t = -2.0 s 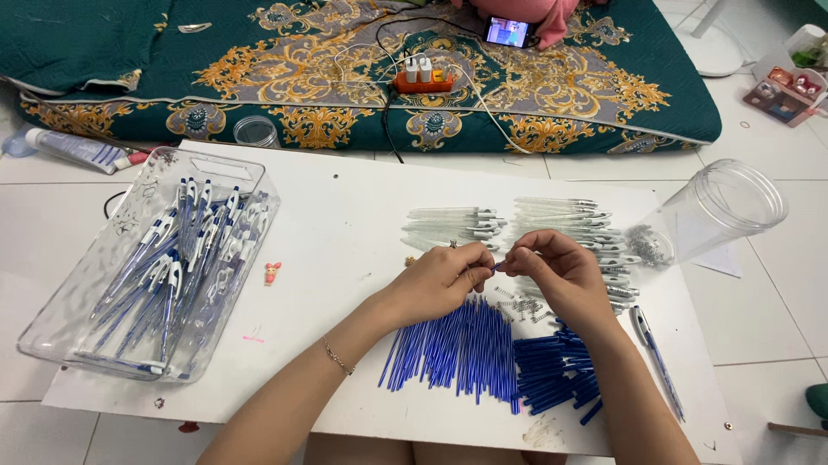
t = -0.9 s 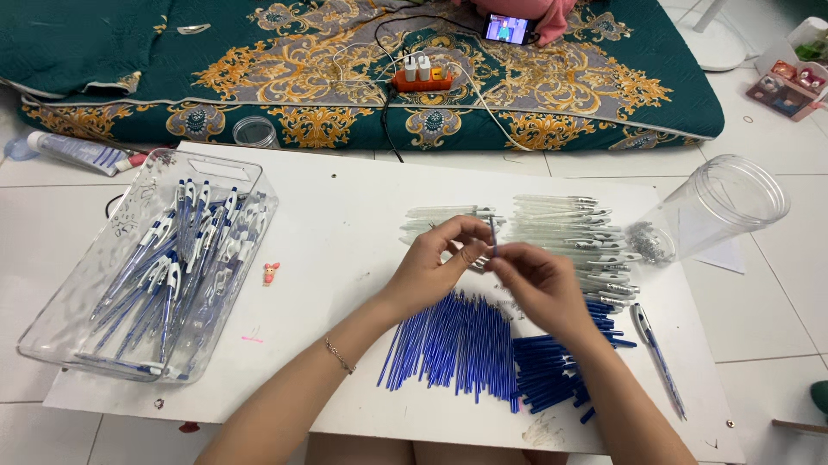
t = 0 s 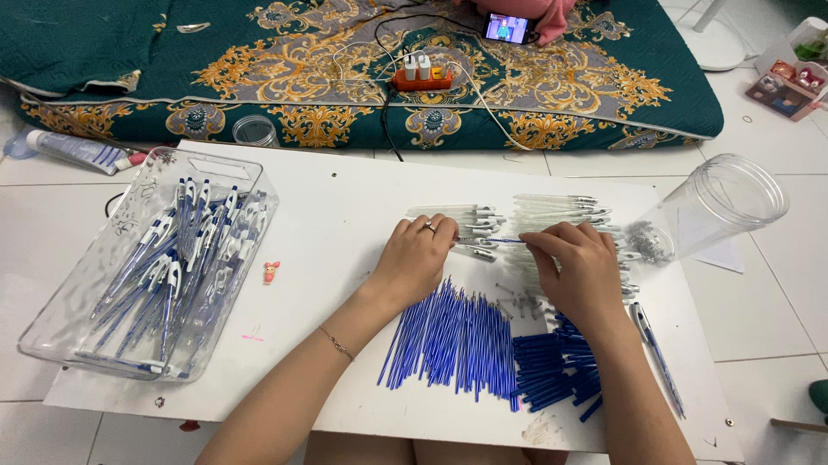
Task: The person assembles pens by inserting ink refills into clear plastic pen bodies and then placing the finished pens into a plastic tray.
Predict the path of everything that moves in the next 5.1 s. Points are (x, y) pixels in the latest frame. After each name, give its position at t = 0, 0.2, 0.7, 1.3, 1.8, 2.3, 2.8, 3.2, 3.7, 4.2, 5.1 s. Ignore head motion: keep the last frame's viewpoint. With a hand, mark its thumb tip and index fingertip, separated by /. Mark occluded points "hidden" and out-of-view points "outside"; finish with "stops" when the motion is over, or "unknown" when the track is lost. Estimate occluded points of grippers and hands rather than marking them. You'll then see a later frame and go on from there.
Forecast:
clear pen body with white clip: (458, 240) (459, 241) (466, 246) (462, 231) (465, 233) (464, 233) (474, 245) (474, 247) (480, 253) (474, 244) (474, 255)
dark blue pen plunger: hidden hidden hidden hidden (534, 336) (538, 308) (521, 250) (509, 252) (506, 260) (511, 251) (513, 263)
left hand: (447, 240)/(450, 241) (449, 244)/(449, 244) (462, 248)/(461, 248) (451, 237)/(463, 224) (453, 240)/(466, 229) (454, 241)/(466, 229) (466, 240)/(471, 251) (463, 237)/(466, 252) (475, 242)/(473, 257) (468, 235)/(464, 249) (478, 252)/(468, 247)
right hand: (533, 243)/(524, 239) (535, 243)/(525, 238) (528, 248)/(513, 244) (530, 361)/(526, 341) (528, 341)/(529, 341) (526, 321)/(527, 318) (520, 249)/(512, 246) (515, 250)/(506, 252) (509, 259)/(499, 249) (513, 251)/(515, 247) (514, 260)/(515, 257)

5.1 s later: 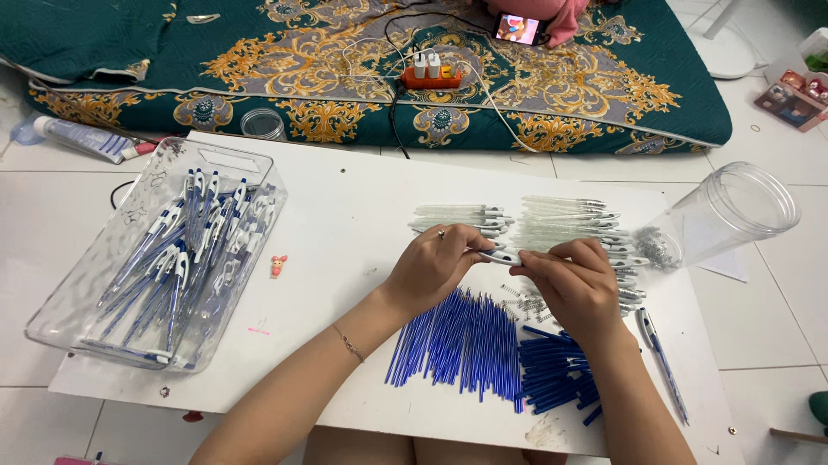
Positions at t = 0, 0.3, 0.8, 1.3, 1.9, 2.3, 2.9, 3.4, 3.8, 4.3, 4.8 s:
clear pen body with white clip: (481, 254) (342, 183) (206, 183) hidden hidden hidden hidden hidden hidden hidden hidden
thin blue ink refill: hidden hidden hidden hidden (441, 264) (477, 246) (493, 257) (493, 258) (485, 264) (495, 261) (538, 234)
small metal spring: hidden hidden hidden hidden (501, 274) (500, 253) (498, 258) (497, 258) hidden hidden hidden
left hand: (485, 252)/(475, 247) (360, 175)/(373, 153) (257, 194)/(235, 165) (447, 286)/(425, 293) (448, 266)/(435, 277) (471, 227)/(484, 241) (486, 247)/(500, 254) (487, 248)/(500, 253) (482, 242)/(489, 242) (481, 249)/(486, 229) (471, 268)/(469, 252)
right hand: (521, 260)/(522, 258) (505, 263)/(505, 263) (514, 304)/(513, 297) (511, 304)/(517, 305) (514, 282)/(506, 278) (520, 258)/(516, 245) (509, 262)/(506, 255) (506, 263)/(502, 258) (481, 292)/(490, 257) (502, 276)/(490, 265) (565, 237)/(558, 233)

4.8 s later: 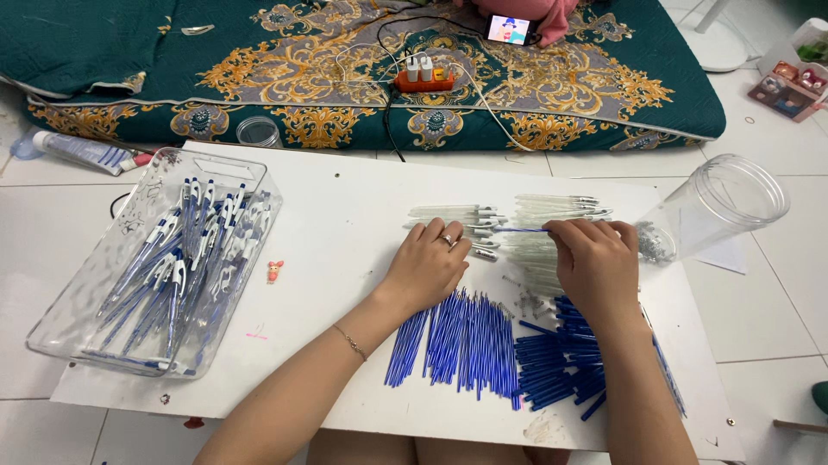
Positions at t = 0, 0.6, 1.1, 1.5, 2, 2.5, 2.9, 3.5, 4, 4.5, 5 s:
thin blue ink refill: (528, 230) (535, 230) (532, 235) (530, 232) (525, 233) (522, 234) (521, 231) (499, 239) (492, 241) (472, 246) (457, 209)
clear pen body with white clip: hidden (460, 238) (463, 241) (452, 234) (434, 255) (428, 260) (439, 231) (438, 223) (444, 226) (436, 245) (422, 221)
left hand: (464, 266)/(461, 250) (461, 240)/(452, 239) (465, 240)/(455, 242) (455, 230)/(447, 232) (423, 274)/(427, 268) (421, 280)/(423, 275) (437, 244)/(434, 248) (444, 235)/(446, 238) (448, 238)/(446, 239) (452, 251)/(458, 247) (436, 222)/(439, 225)
right hand: (555, 232)/(548, 228) (570, 232)/(563, 227) (564, 235)/(554, 230) (560, 230)/(555, 228) (554, 235)/(550, 231) (551, 237)/(543, 234) (549, 234)/(542, 230) (533, 242)/(524, 237) (528, 245)/(518, 240) (505, 248)/(499, 233) (386, 390)/(367, 333)

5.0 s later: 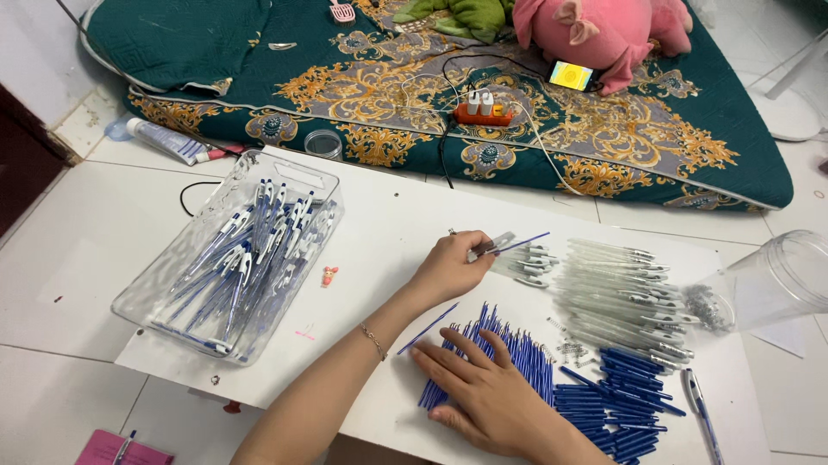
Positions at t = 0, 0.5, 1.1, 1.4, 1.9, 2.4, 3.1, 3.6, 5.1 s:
thin blue ink refill: (514, 245) (516, 252) (520, 255) (521, 256) (522, 247) (575, 279) (638, 287) (591, 285) hidden
clear pen body with white clip: (477, 252) (487, 256) (487, 258) (491, 264) (497, 269) (526, 295) (528, 298) (531, 295) (534, 289)
dark blue pen plunger: hidden hidden hidden hidden (577, 359) (578, 307) (641, 309) (604, 304) (570, 294)
thin blue ink refill: (428, 328) (430, 334) (454, 345) (454, 345) (454, 345) hidden hidden hidden hidden
left hand: (491, 255)/(493, 258) (495, 261)/(497, 257) (497, 265)/(499, 263) (496, 272)/(502, 269) (512, 277)/(513, 271) (546, 310)/(538, 299) (553, 308)/(544, 306) (550, 299)/(550, 289) (543, 289)/(537, 282)
right hand: (428, 413)/(413, 353) (434, 392)/(419, 340) (572, 349)/(571, 345) (575, 371)/(578, 367) (567, 367)/(579, 369) (546, 310)/(545, 298) (605, 288)/(599, 289) (571, 306)/(567, 279) (572, 291)/(570, 283)

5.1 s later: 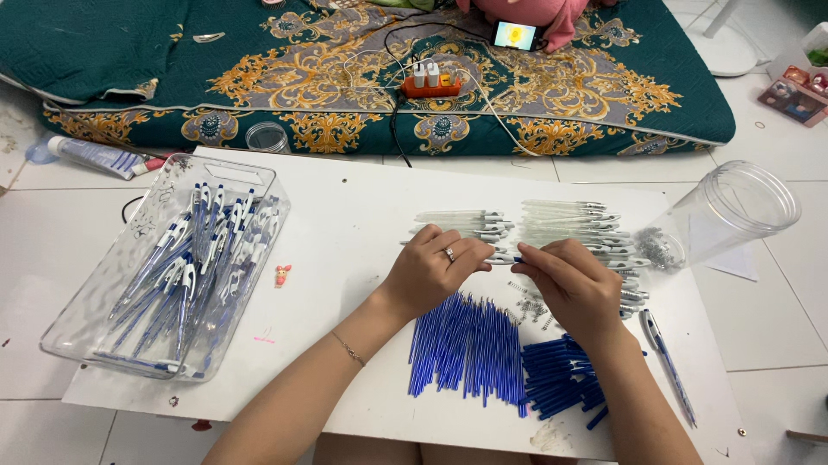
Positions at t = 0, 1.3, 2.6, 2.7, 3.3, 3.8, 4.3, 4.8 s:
clear pen body with white clip: (484, 260) (453, 243) hidden hidden hidden hidden hidden hidden
left hand: (492, 258)/(485, 252) (489, 252)/(492, 236) (412, 281)/(409, 291) (415, 284)/(412, 292) (474, 267)/(474, 277) (479, 270)/(478, 281) (480, 255)/(488, 266) (475, 256)/(478, 261)
right hand: (521, 256)/(517, 248) (521, 254)/(513, 250) (513, 288)/(515, 290) (509, 287)/(513, 290) (512, 262)/(508, 266) (503, 268)/(500, 269) (501, 275)/(505, 258) (473, 302)/(470, 311)

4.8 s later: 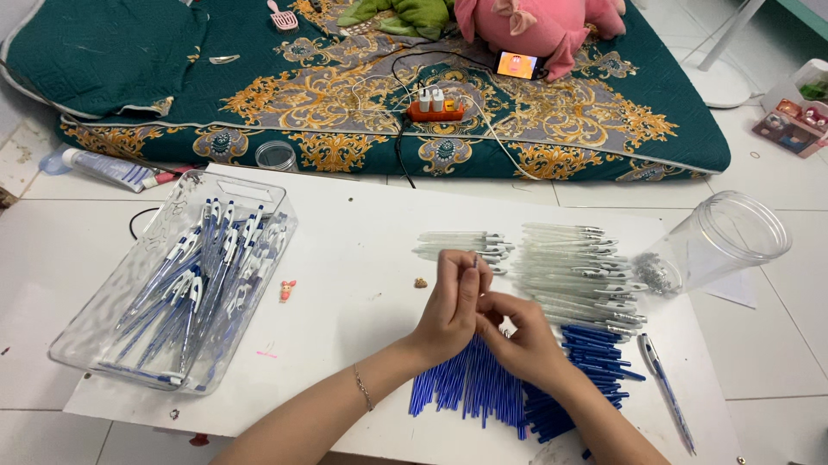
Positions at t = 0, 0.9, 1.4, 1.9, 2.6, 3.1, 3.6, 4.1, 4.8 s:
thin blue ink refill: (476, 275) (537, 247) (531, 248) (523, 246) (506, 245) (465, 244) (465, 247) (466, 247) hidden
dark blue pen plunger: hidden hidden hidden hidden hidden hidden hidden (549, 362) (534, 276)
left hand: (473, 271)/(476, 276) (461, 276)/(462, 267) (459, 263)/(458, 263) (447, 247)/(455, 248) (457, 254)/(473, 253) (457, 245)/(462, 243) (456, 250)/(462, 246) (454, 250)/(463, 246) (462, 248)/(467, 253)
right hand: (471, 317)/(468, 325) (550, 256)/(542, 251) (557, 253)/(547, 248) (567, 250)/(558, 247) (525, 266)/(526, 239) (515, 330)/(510, 327) (550, 379)/(547, 369) (543, 381)/(545, 375) (526, 277)/(520, 269)

